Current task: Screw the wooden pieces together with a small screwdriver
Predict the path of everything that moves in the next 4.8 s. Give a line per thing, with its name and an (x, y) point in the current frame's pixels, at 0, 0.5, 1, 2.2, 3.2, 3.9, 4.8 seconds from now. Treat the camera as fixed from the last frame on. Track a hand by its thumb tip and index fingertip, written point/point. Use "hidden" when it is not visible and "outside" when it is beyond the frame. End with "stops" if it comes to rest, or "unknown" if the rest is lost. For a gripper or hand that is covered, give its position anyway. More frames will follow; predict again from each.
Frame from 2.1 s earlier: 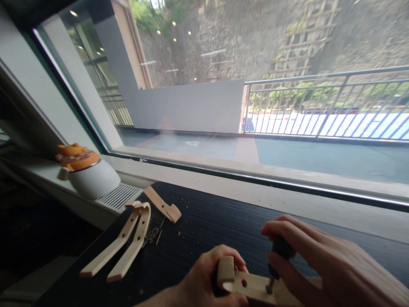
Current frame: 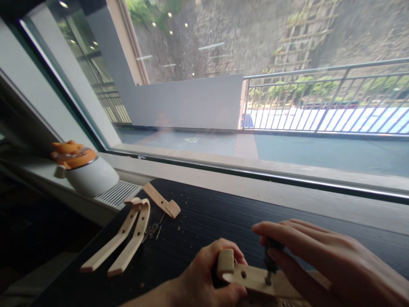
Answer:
small black-handled screwdriver: (272, 255) (276, 251) (272, 257) (280, 263) (281, 258) (278, 258) (278, 263)
left hand: (238, 295)/(241, 265) (238, 294)/(240, 265) (238, 295)/(240, 267) (231, 293)/(234, 274) stops
right hand: (269, 247)/(249, 231) (279, 237)/(264, 226) (276, 251)/(254, 239) (278, 253)/(262, 241) (283, 245)/(267, 235) (282, 248)/(265, 236) unknown

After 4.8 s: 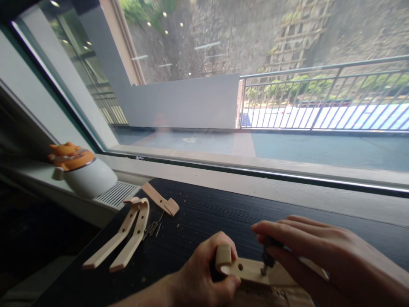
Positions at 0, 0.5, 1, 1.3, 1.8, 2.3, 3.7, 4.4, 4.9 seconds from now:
small black-handled screwdriver: (270, 250) (270, 252) (272, 247) (272, 250) (271, 248) (273, 250) hidden hidden (275, 266)

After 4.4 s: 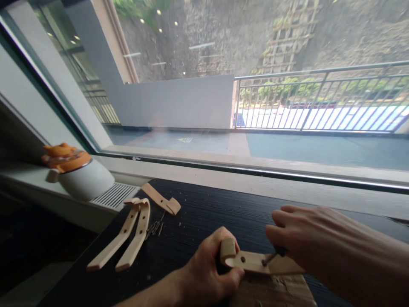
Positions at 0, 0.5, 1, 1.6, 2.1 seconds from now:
small black-handled screwdriver: hidden (274, 254) (266, 261) (273, 256) (267, 255)

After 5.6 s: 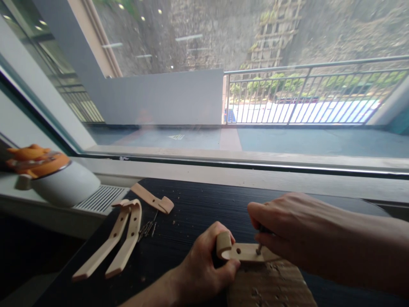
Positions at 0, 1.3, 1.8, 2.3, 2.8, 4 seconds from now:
small black-handled screwdriver: (263, 234) (266, 242) (269, 243) (271, 244) (269, 244) (268, 239)
right hand: (270, 229)/(277, 242) (284, 237)/(285, 254) unknown

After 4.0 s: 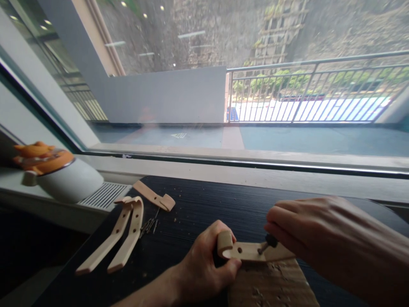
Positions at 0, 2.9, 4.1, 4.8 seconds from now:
small black-handled screwdriver: (272, 240) hidden (326, 229) (287, 228)
left hand: (232, 259)/(231, 246) (244, 287)/(237, 227) (234, 266)/(235, 248) (235, 267)/(235, 249)

